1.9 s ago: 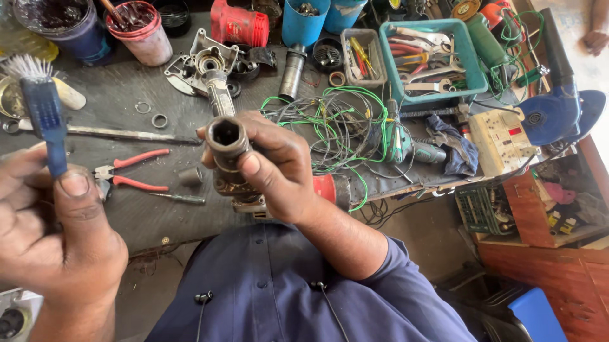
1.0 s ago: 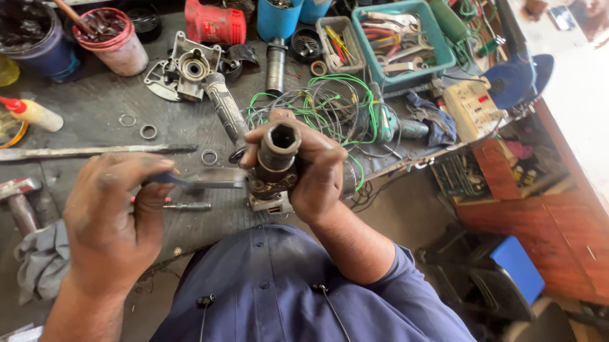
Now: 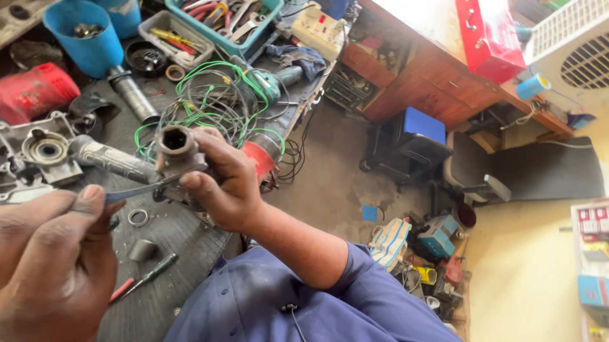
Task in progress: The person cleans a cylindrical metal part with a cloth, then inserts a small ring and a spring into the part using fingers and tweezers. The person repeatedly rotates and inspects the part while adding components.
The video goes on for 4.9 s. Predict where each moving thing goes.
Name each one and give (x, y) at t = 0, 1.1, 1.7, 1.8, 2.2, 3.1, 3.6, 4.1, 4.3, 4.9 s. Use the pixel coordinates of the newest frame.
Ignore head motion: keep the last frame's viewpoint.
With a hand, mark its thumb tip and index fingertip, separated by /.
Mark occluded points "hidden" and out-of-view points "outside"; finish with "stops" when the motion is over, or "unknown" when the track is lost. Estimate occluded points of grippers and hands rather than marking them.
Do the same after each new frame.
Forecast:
red and grey hammer drill with cylindrical metal nose: (186, 176) (188, 179) (201, 190) (200, 191) (208, 188) (192, 203) (187, 200) (201, 187) (249, 171) (241, 166)
blue toothbrush: (128, 193) (116, 190) (147, 190) (150, 193) (8, 172) (65, 297) (31, 327) stops
grey cloth: outside outside outside outside outside outside outside (131, 242) (170, 156) (185, 166)
left hand: (104, 199)/(99, 201) (95, 220)/(90, 224) (107, 210)/(101, 236) (108, 209)/(103, 237) (29, 200)/(19, 206) (50, 325)/(41, 319) outside unknown
right hand: (187, 180)/(175, 145) (175, 176)/(176, 141) (196, 189)/(187, 148) (198, 196)/(182, 148) (189, 201)/(191, 144) (233, 184)/(211, 148) (202, 187)/(217, 131) (196, 208)/(184, 141) (190, 186)/(189, 137) (184, 197)/(176, 155)

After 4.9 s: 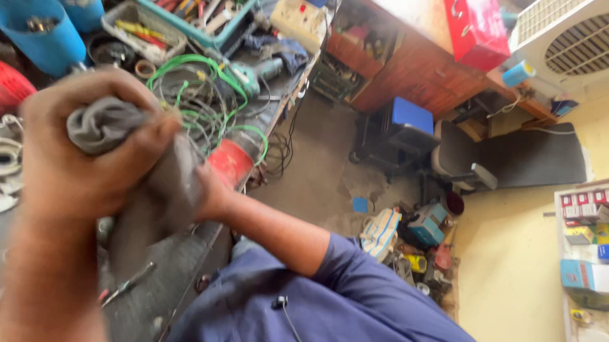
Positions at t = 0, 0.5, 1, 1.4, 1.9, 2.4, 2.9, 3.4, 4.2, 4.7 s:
red and grey hammer drill with cylindrical metal nose: (214, 171) (166, 195) (158, 182) (164, 178) (147, 177) (147, 177) (166, 177) (171, 183) (167, 180) (156, 174)
grey cloth: (147, 176) (91, 215) outside outside stops
small steel coil spring: (109, 228) (109, 228) (109, 228) (108, 227) outside (84, 115) (122, 149) (146, 164) (159, 176) (141, 164)
left hand: (183, 119)/(163, 110) (63, 203)/(44, 149) (10, 333)/outside (95, 241)/(100, 232) outside (133, 144)/(85, 85) (156, 157)/(98, 113) (174, 168)/(122, 126) (184, 182)/(145, 134) (136, 261)/(93, 256)
right hand: (151, 208)/(140, 163) (146, 222)/(137, 173) (136, 207)/(144, 155) (144, 211)/(146, 156) (133, 205)/(128, 152) (139, 209)/(132, 146) (192, 159)/(117, 153) (179, 149)/(112, 182) (189, 188)/(136, 190) (177, 161)/(86, 142)

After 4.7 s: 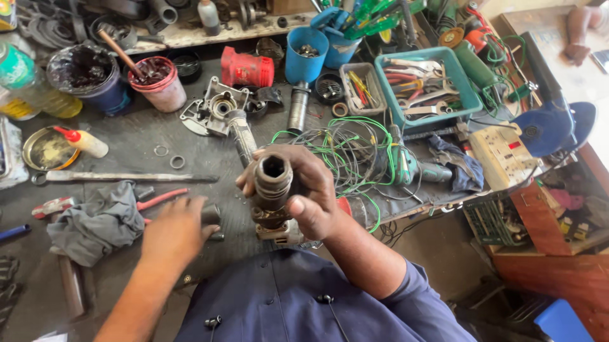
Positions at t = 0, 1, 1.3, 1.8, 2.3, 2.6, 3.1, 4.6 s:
red and grey hammer drill with cylindrical metal nose: (272, 204) (255, 197) (275, 194) (272, 194) (272, 189) (274, 188) (277, 194) (271, 199)
left hand: (216, 228)/(202, 202) (211, 195)/(204, 177) (243, 206)/(252, 180) (248, 198)/(254, 189) (255, 193)/(259, 188) (257, 196)/(256, 190) (256, 202)/(258, 193) (221, 230)/(212, 198)
right hand: (293, 210)/(257, 148) (289, 186)/(260, 161) (295, 192)/(272, 160) (291, 194)/(272, 164) (287, 193)/(282, 152) (284, 200)/(281, 159) (283, 204)/(282, 167) (254, 203)/(290, 157)

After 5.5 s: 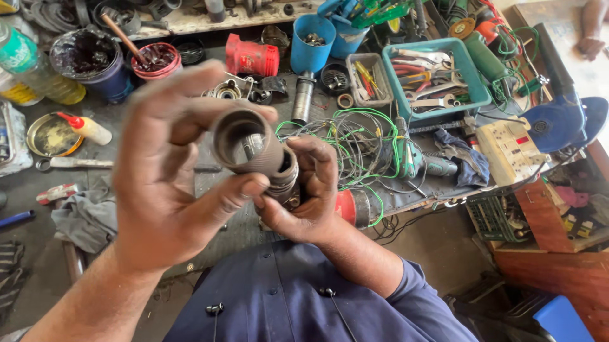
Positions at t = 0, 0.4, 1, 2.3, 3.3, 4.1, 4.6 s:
red and grey hammer drill with cylindrical metal nose: (284, 188) (286, 190) (279, 174) (275, 206) (280, 182) (283, 184) (286, 185)
dark knurled metal sleeve: (247, 143) (287, 158) (274, 161) (281, 175) (273, 170) (270, 161) (276, 168)
left hand: (259, 185)/(205, 79) (308, 194)/(304, 131) (312, 184)/(306, 151) (330, 228)/(362, 159) (308, 183)/(296, 172) (322, 177)/(307, 160) (314, 191)/(297, 165)
right hand: (264, 197)/(296, 143) (318, 225)/(334, 128) (267, 212)/(257, 160) (261, 240)/(257, 217) (262, 218)/(275, 156) (256, 224)/(259, 172) (265, 200)/(292, 133)

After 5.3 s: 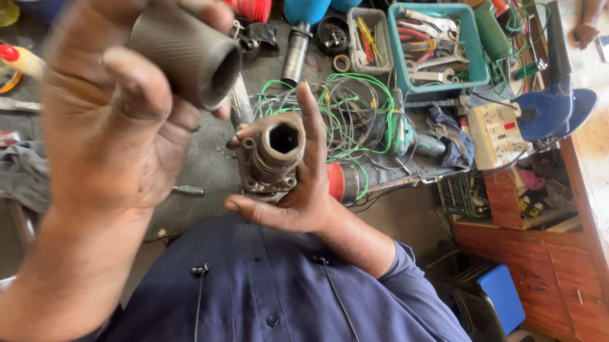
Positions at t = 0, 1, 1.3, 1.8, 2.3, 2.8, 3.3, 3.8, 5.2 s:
red and grey hammer drill with cylindrical metal nose: (271, 171) (266, 169) (251, 180) (257, 193) (264, 191) (275, 155) (285, 127) (282, 102) (282, 131)
small steel coil spring: (277, 155) (304, 167) (301, 189) (299, 205) (293, 195) (295, 129) (290, 93) (273, 72) (285, 93)
dark knurled metal sleeve: (186, 55) (182, 165) (186, 171) stops
left hand: (180, 133)/(179, 24) (194, 178)/(182, 168) (175, 168)/(157, 147) (86, 22)/outside (133, 27)/outside (204, 248)/(208, 126) (301, 244)/(233, 105) (394, 185)/(255, 96) (290, 214)/(246, 104)
right hand: (235, 200)/(314, 93) (226, 185)/(294, 116) (221, 197)/(292, 133) (223, 209)/(288, 149) (234, 206)/(286, 146) (233, 169)/(288, 111) (236, 146)/(282, 100) (249, 165)/(286, 102) (229, 160)/(274, 97)

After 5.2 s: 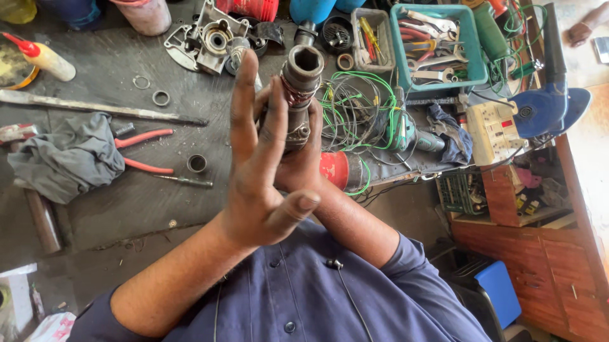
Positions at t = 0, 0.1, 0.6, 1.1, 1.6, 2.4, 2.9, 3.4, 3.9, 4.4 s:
red and grey hammer drill with cylindrical metal nose: (295, 123) (295, 119) (286, 111) (273, 110) (272, 102) (272, 128) (275, 142) (288, 181) (282, 203) (281, 218)
small steel coil spring: (299, 87) (297, 86) (285, 74) (275, 59) (266, 45) (269, 88) (281, 134) (290, 173) (269, 210) hidden
left hand: (308, 195)/(270, 96) (333, 196)/(280, 90) (355, 165)/(320, 94) (264, 104)/(311, 43) (299, 136)/(340, 62) (257, 160)/(291, 79) (222, 135)/(293, 105) (188, 225)/(290, 137) (254, 181)/(281, 185) (253, 264)/(276, 265)
right hand: (245, 150)/(289, 92) (248, 152)/(291, 91) (254, 154)/(297, 96) (246, 131)/(287, 74) (244, 126)/(289, 64) (248, 144)/(290, 88) (250, 151)/(292, 98) (250, 190)/(283, 147) (248, 223)/(273, 177) (240, 232)/(267, 193)

